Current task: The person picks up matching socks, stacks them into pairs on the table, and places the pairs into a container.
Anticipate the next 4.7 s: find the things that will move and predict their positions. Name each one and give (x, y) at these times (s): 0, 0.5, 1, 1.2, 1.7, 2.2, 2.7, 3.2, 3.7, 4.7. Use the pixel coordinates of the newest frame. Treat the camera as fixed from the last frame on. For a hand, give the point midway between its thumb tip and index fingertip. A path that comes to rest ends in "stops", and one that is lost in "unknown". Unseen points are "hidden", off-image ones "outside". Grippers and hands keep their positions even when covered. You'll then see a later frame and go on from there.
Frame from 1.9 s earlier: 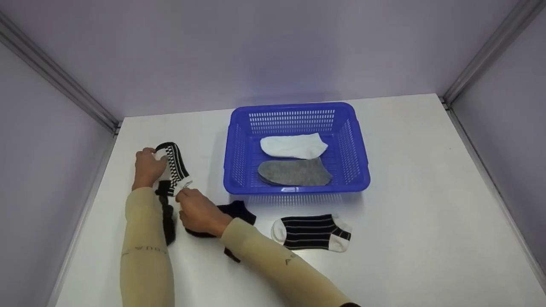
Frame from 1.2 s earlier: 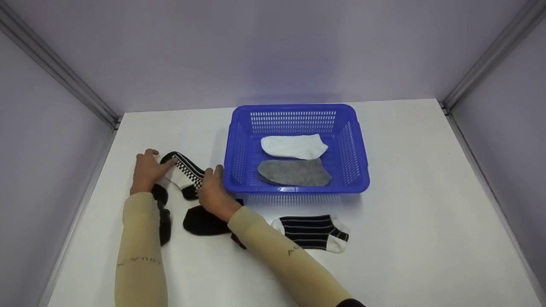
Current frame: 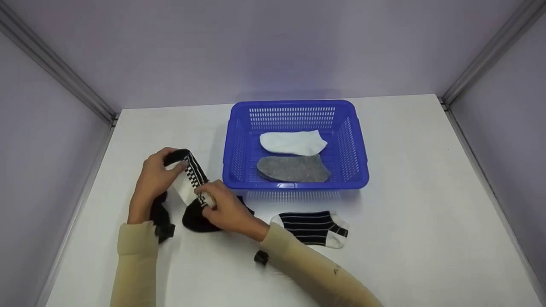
black and white checkered sock: (188, 177) (243, 224) (306, 224) (310, 224) (308, 227) (308, 228) (310, 232) (312, 231) (311, 231) hidden
left hand: (187, 157) (223, 212) (278, 220) (284, 219) (279, 221) stops
right hand: (204, 198) (273, 232) (331, 217) (335, 217) (333, 221) (335, 216) (331, 218) (336, 217) (338, 221) unknown

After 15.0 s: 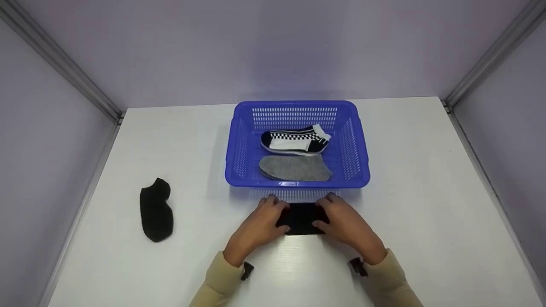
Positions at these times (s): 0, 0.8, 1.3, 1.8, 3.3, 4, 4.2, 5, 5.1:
black ankle sock: (156, 210) (156, 210) (156, 210) (166, 214) (250, 243) (279, 251) (279, 256) (304, 223) (304, 223)
left hand: (288, 215) (247, 207) (216, 199) (179, 184) (225, 227) (256, 232) (256, 237) (274, 212) (274, 211)
right hand: (315, 213) (272, 217) (232, 225) (197, 239) (281, 251) (310, 253) (309, 257) (332, 217) (333, 217)

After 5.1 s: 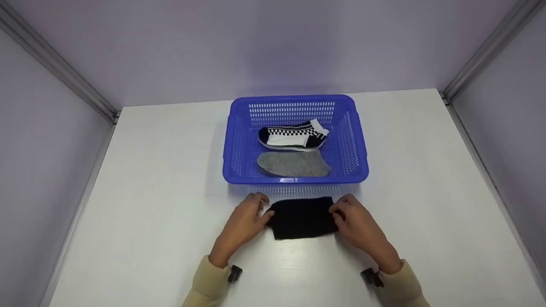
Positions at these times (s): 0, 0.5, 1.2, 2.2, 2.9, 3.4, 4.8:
black ankle sock: (303, 219) (306, 218) (306, 214) (307, 213) (309, 213) (313, 213) (306, 211)
left hand: (273, 207) (287, 226) (282, 217) (281, 201) (291, 208) (311, 205) (285, 201)
right hand: (332, 212) (329, 222) (329, 211) (338, 199) (340, 207) (326, 204) (332, 201)

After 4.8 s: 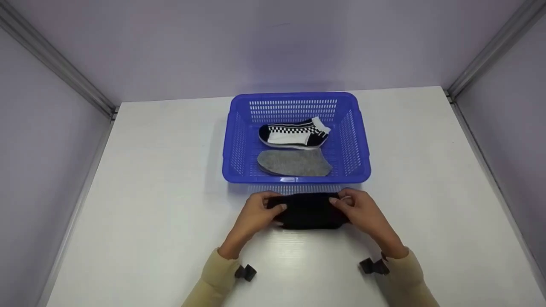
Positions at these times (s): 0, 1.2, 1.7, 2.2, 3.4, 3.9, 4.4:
left hand: (285, 200) (283, 206) (287, 202) (284, 212) (280, 214) (272, 207) unknown

